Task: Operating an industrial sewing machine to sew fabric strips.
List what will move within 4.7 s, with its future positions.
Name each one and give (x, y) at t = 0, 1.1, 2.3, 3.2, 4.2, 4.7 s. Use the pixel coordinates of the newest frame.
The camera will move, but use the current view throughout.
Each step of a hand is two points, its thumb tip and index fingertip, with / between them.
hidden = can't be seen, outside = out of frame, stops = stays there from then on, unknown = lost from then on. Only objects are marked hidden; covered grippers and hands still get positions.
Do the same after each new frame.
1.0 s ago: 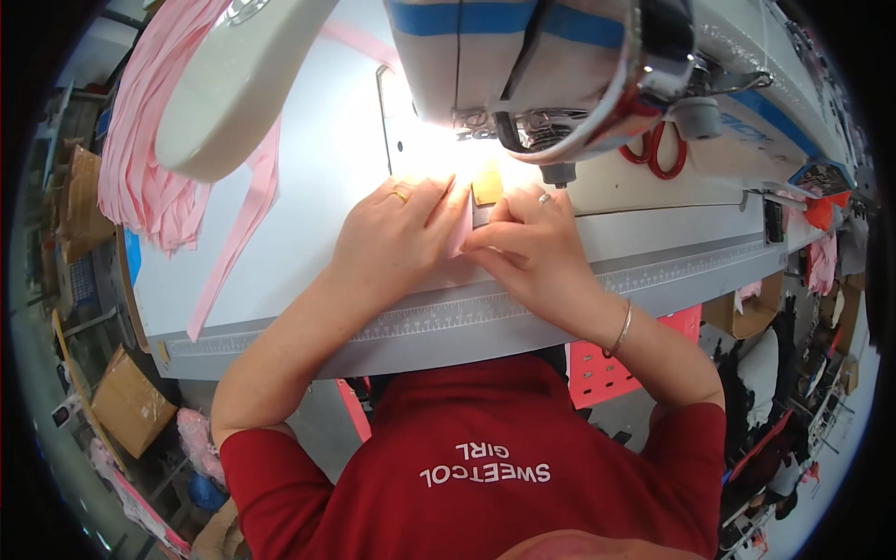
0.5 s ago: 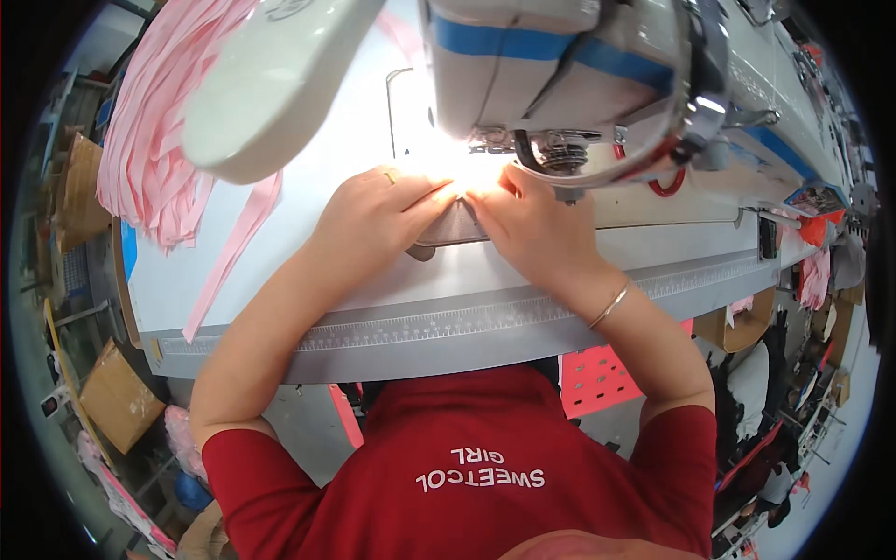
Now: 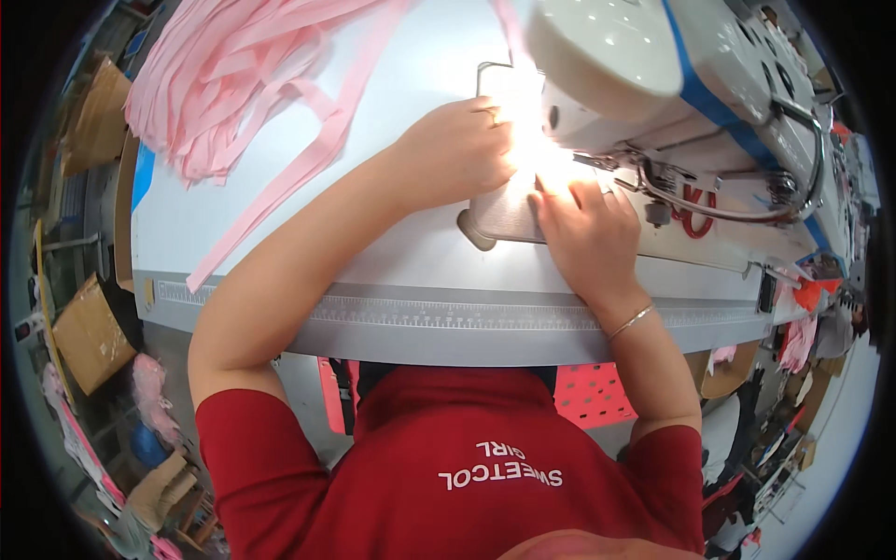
pink fabric strip: (521, 77) (359, 110) (452, 229) (529, 355) hidden hidden
left hand: (485, 166)/(479, 167) (326, 119)/(341, 116) (448, 287)/(478, 277) (527, 356)/(547, 339) (154, 65)/(153, 59) (179, 32)/(177, 22)
right hand: (535, 202)/(543, 191) (501, 284)/(500, 277) (557, 373)/(557, 370) (535, 457)/(539, 458) (642, 375)/(641, 382) (594, 395)/(597, 380)

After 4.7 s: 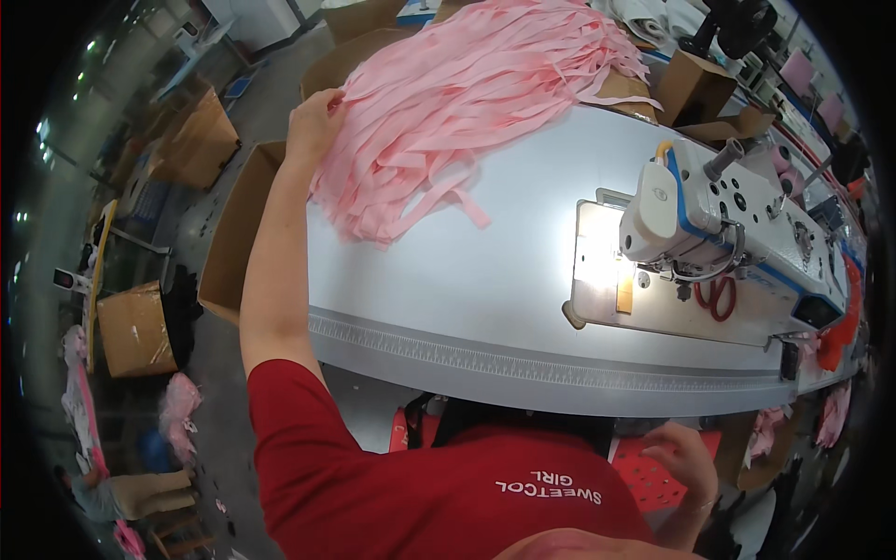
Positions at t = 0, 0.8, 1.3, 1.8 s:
pink fabric strip: (346, 99) (355, 91) (387, 102) (456, 100)
left hand: (345, 105)/(342, 94) (355, 98)/(348, 87) (366, 122)/(363, 114) (414, 122)/(426, 134)
right hand: (645, 452)/(647, 440) (477, 271)/(472, 268) (400, 105)/(394, 89) (425, 159)/(410, 152)

